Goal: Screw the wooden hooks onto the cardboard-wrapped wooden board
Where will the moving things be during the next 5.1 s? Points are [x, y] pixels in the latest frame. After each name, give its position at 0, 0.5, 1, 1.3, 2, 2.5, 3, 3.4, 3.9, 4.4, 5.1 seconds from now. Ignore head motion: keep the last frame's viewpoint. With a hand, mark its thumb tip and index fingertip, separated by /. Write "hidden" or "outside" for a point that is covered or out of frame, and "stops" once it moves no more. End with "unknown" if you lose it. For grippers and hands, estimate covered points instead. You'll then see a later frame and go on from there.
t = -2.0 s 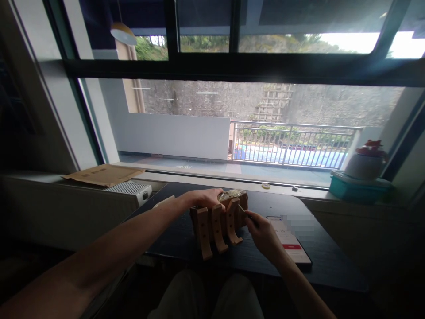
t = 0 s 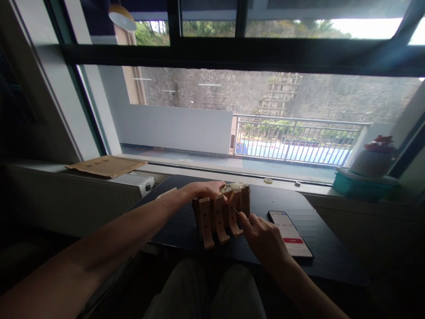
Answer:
right hand: [252, 225]/[240, 214] [252, 227]/[242, 217] [245, 222]/[242, 217] [248, 225]/[237, 214] [244, 221]/[238, 215] [242, 220]/[235, 212] [249, 228]/[237, 216] [241, 222]/[236, 216] [249, 225]/[243, 214] [253, 224]/[246, 217] [256, 225]/[243, 216]

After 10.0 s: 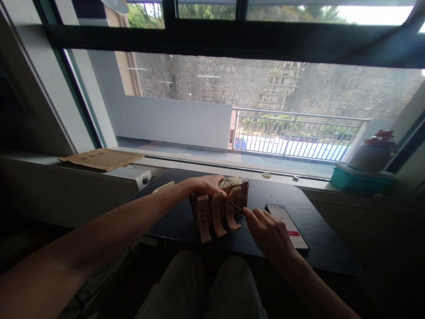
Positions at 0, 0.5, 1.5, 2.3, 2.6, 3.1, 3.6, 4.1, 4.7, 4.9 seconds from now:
right hand: [253, 220]/[245, 210] [252, 219]/[243, 208] [246, 219]/[244, 213] [248, 217]/[245, 214] [248, 220]/[246, 214] [250, 214]/[247, 213] [253, 220]/[240, 209] [246, 216]/[241, 206] [244, 213]/[240, 212] [246, 218]/[244, 209]

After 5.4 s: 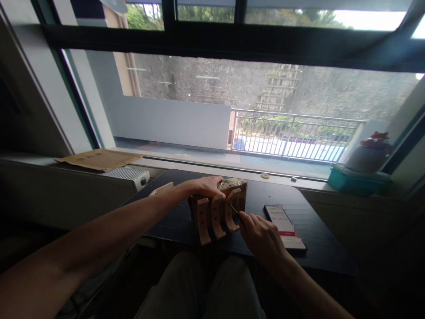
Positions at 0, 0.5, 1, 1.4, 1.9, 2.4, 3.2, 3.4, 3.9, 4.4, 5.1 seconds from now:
black-handled screwdriver: [240, 214] [241, 214] [241, 214] [242, 210] [243, 218] [237, 213] [236, 212] [234, 207] [234, 203] [239, 216] [242, 218]
right hand: [244, 224]/[239, 216] [245, 220]/[240, 212] [246, 215]/[243, 214] [253, 220]/[243, 212] [247, 225]/[243, 219] [243, 225]/[235, 217] [245, 224]/[232, 217] [244, 217]/[233, 214] [240, 210]/[240, 217] [244, 223]/[240, 217] [246, 223]/[241, 217]

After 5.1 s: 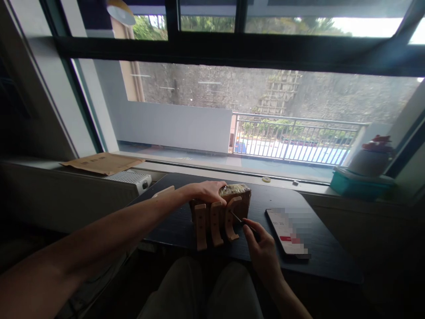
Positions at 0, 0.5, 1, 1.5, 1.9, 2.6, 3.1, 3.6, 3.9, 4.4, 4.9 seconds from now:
right hand: [247, 228]/[242, 221] [246, 230]/[240, 219] [249, 230]/[246, 224] [245, 234]/[240, 219] [245, 238]/[236, 223] [241, 235]/[236, 221] [243, 230]/[241, 223] [242, 230]/[235, 221] [241, 229]/[236, 222] [245, 233]/[234, 216] [239, 226]/[234, 217]

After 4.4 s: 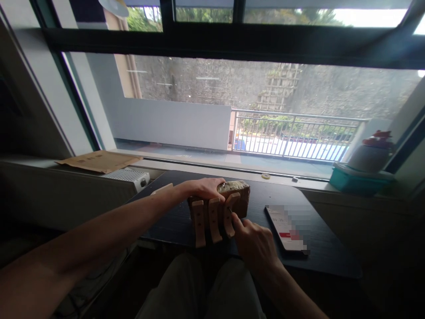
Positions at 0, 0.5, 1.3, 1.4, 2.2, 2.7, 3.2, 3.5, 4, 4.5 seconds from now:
right hand: [244, 230]/[232, 213] [237, 223]/[233, 214] [236, 218]/[232, 213] [237, 219]/[231, 216] [236, 218]/[235, 217] [244, 217]/[238, 211] [239, 218]/[234, 213] stops

